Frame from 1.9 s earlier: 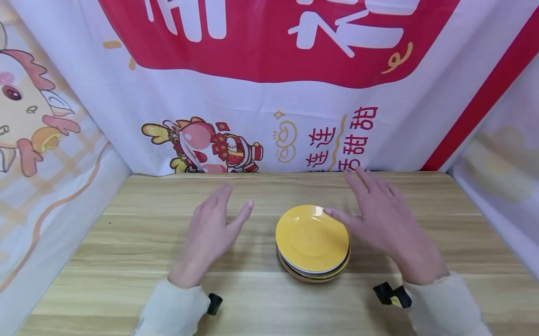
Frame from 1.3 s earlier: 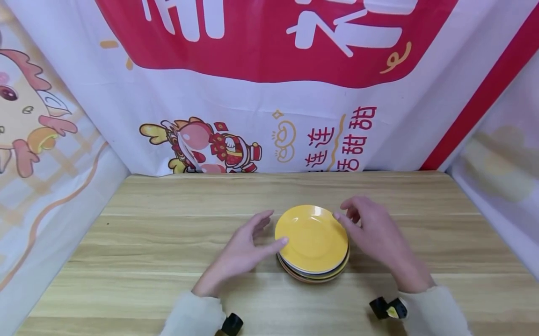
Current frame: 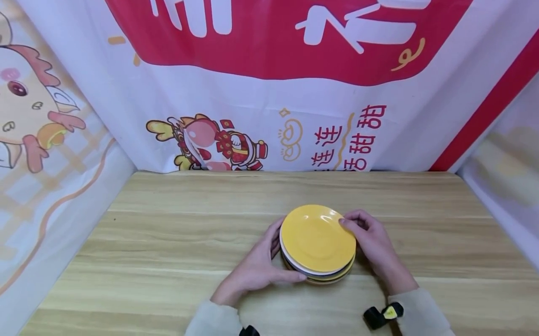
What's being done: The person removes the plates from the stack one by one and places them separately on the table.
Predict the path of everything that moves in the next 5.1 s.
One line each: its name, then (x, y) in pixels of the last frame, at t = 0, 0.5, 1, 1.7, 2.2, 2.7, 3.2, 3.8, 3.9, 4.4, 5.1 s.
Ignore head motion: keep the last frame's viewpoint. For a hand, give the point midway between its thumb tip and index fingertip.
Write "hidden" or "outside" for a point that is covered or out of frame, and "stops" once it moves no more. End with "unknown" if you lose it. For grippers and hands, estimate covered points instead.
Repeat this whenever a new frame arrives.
yellow plate: (318, 238) (318, 237) (317, 237) (317, 238) (318, 237) (318, 237) (319, 238) (320, 239) (321, 239) (326, 237) (327, 230)
right hand: (336, 218) (336, 217) (337, 217) (336, 220) (337, 219) (337, 219) (336, 221) (338, 220) (339, 220) (346, 215) (350, 212)

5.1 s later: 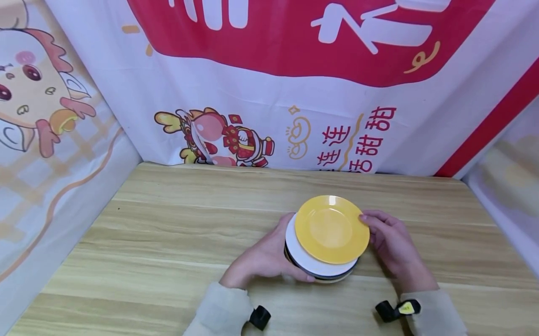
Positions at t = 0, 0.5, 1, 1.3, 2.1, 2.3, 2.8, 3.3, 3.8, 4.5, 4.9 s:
yellow plate: (332, 229) (335, 224) (338, 217) (340, 209) (348, 189) (348, 189) (344, 192) (344, 193) (343, 192) (342, 192) (338, 192)
right hand: (355, 212) (359, 211) (362, 209) (364, 206) (366, 193) (366, 194) (365, 198) (366, 198) (364, 198) (363, 197) (358, 199)

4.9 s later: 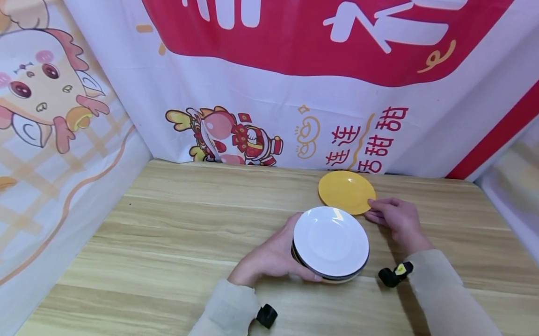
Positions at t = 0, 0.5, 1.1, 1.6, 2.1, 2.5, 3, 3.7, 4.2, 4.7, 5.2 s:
right hand: (366, 200) (366, 201) (370, 199) (356, 211) (347, 220) stops

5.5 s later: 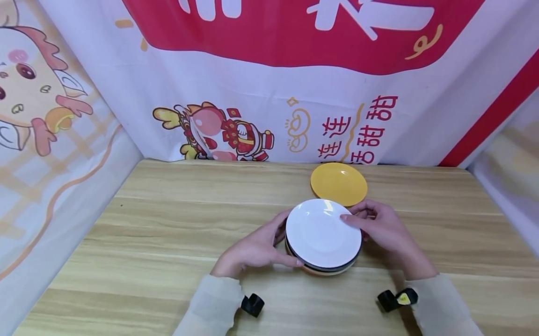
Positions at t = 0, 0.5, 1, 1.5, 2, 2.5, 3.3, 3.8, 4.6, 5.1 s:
white plate: (323, 232) (326, 229) (335, 227) (342, 220) (352, 205) (373, 193) (411, 189) stops
right hand: (339, 212) (342, 211) (350, 205) (359, 201) (371, 198) (394, 195) (426, 197) (426, 200) stops

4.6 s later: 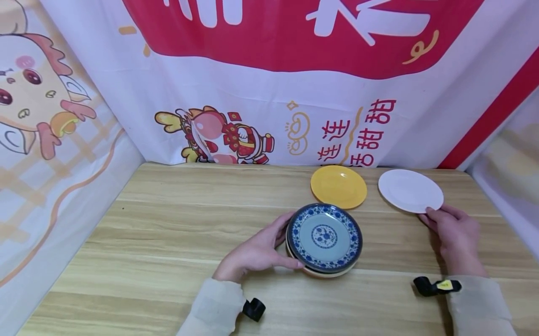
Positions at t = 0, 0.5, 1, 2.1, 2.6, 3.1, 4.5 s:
right hand: (425, 205) (425, 205) (425, 207) (427, 206) (427, 205) (419, 200) (352, 220)

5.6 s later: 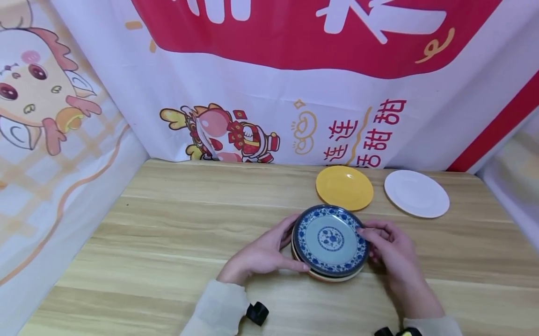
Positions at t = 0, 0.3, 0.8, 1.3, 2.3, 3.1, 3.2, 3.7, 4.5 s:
blue floral patterned plate: (331, 240) (330, 240) (330, 240) (332, 239) (334, 239) (335, 239) (335, 239) (335, 238) (341, 237)

